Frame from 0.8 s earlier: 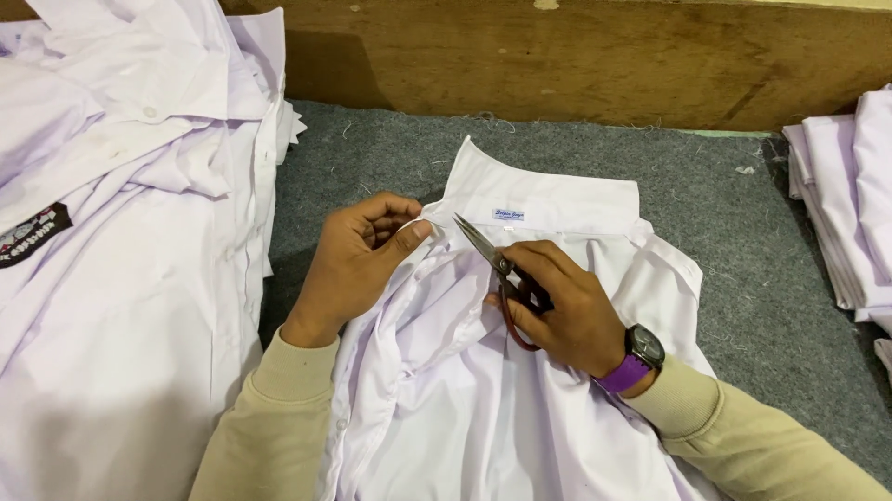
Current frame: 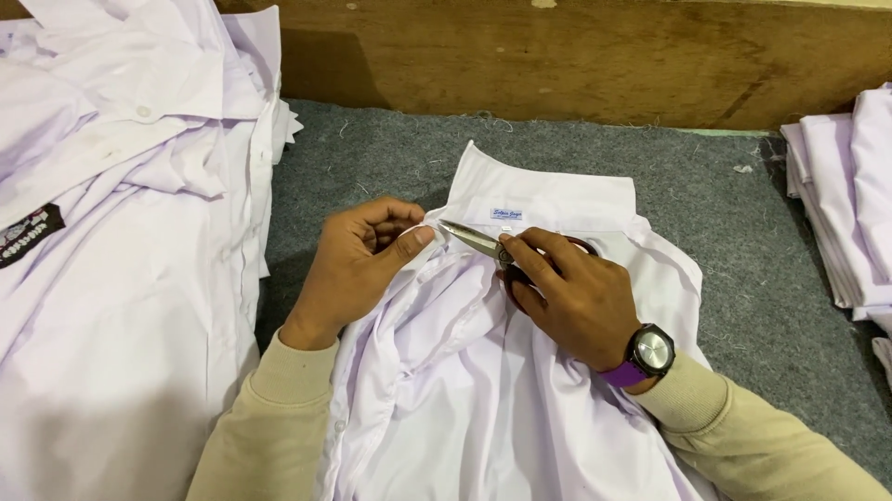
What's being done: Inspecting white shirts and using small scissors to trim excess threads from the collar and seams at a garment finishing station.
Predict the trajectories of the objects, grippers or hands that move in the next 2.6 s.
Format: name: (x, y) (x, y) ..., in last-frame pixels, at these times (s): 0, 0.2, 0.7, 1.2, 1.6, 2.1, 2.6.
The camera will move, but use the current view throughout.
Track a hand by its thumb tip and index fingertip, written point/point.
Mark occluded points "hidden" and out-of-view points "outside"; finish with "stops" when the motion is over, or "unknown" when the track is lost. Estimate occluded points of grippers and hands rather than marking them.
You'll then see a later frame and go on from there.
left hand: (432, 229)/(430, 220) (433, 231)/(432, 222) (436, 232)/(434, 223) (435, 231)/(443, 232) stops

